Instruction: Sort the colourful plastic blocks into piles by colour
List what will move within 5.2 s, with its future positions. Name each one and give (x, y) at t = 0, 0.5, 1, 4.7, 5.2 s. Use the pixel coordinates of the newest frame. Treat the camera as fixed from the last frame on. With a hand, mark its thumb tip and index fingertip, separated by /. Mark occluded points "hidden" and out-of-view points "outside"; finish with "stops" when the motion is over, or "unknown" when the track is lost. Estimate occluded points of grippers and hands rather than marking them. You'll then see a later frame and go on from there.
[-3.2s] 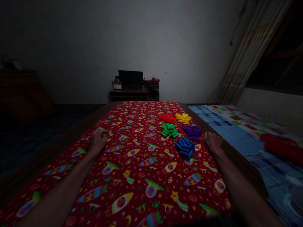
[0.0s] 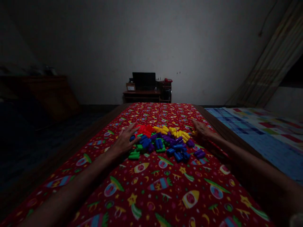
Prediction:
pile of colourful plastic blocks: (164, 142) (145, 139) (134, 138) (129, 148) (126, 149)
left hand: (141, 137)/(141, 128) (174, 160)/(175, 153) (128, 145)/(130, 140) (116, 135)/(122, 129) (112, 150)/(116, 138)
right hand: (191, 118)/(188, 125) (158, 138)/(154, 129) unknown

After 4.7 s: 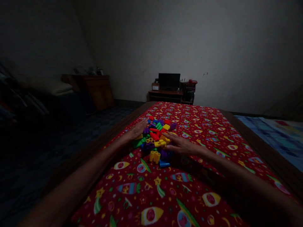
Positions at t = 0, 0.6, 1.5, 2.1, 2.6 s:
pile of colourful plastic blocks: (156, 139) (154, 140) (155, 132) stops
left hand: (147, 126)/(150, 122) (144, 138)/(146, 129) (152, 134)/(146, 125) (138, 129)/(139, 124) (137, 129)/(139, 126)
right hand: (166, 148)/(161, 134) (160, 151)/(156, 134) (162, 130)/(163, 123) (199, 139)/(199, 134) (211, 150)/(206, 142)

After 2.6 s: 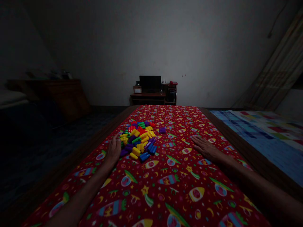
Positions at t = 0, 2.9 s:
pile of colourful plastic blocks: (138, 140) (162, 146)
left hand: (119, 139)/(120, 135) (162, 115)/(164, 120)
right hand: (194, 147)/(189, 140) (196, 139)/(194, 134)

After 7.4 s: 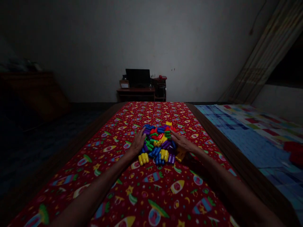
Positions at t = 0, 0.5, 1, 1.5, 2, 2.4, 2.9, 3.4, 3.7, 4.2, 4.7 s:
green plastic block: (168, 134) (166, 138) (189, 128) (188, 127) (189, 122) (190, 118) stops
green plastic block: hidden hidden (153, 135) (153, 135) (153, 135) (151, 135) (157, 133) (188, 123) (186, 120) (186, 120) hidden
green plastic block: hidden hidden (151, 144) (151, 144) (151, 144) (151, 144) (151, 144) (151, 144) (151, 144) (158, 134) (189, 124)
left hand: (145, 134)/(147, 129) (139, 133)/(141, 130) (138, 134)/(141, 132) (139, 134)/(142, 134) (139, 135)/(142, 134) (139, 134)/(142, 134) (146, 139)/(147, 135) (144, 136)/(144, 134) stops
right hand: (171, 137)/(167, 135) (163, 143)/(161, 139) (190, 128)/(189, 124) (187, 130)/(189, 131) (181, 120)/(181, 122) (155, 138)/(152, 139) (160, 133)/(157, 134) (192, 122)/(189, 121) (159, 132)/(155, 131) (159, 135)/(154, 133) (192, 122)/(190, 120)

